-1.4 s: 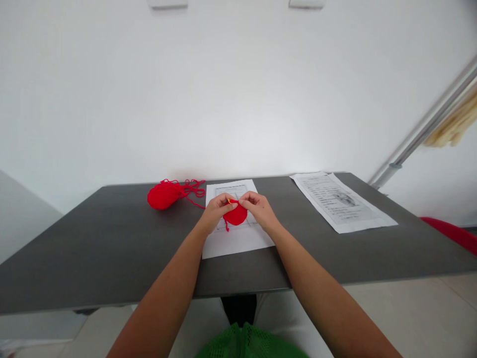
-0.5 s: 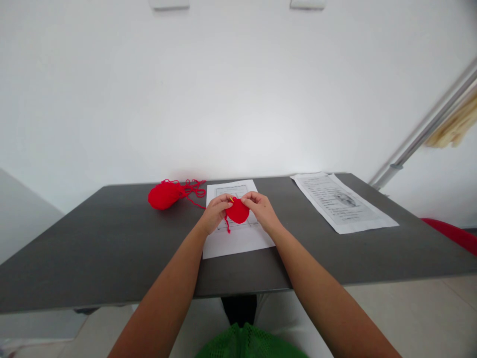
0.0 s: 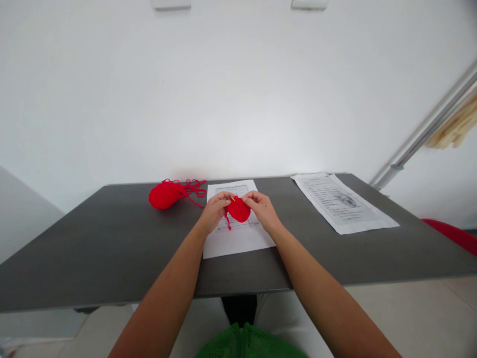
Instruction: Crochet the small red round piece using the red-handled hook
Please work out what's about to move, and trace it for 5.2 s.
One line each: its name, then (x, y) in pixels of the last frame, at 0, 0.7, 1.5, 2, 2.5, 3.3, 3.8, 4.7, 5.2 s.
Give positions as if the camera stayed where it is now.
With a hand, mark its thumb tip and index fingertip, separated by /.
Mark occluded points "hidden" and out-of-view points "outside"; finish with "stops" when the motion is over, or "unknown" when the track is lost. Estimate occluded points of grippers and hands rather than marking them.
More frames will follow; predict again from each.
small red round crochet piece: (238, 210) (237, 212) (238, 212) (237, 210) (236, 212) (236, 211) (241, 205) (231, 204) (230, 202)
left hand: (232, 202)/(234, 197) (232, 203)/(235, 197) (235, 199)/(232, 201) (235, 199)/(231, 200) (235, 199)/(232, 200) (234, 197)/(233, 199) stops

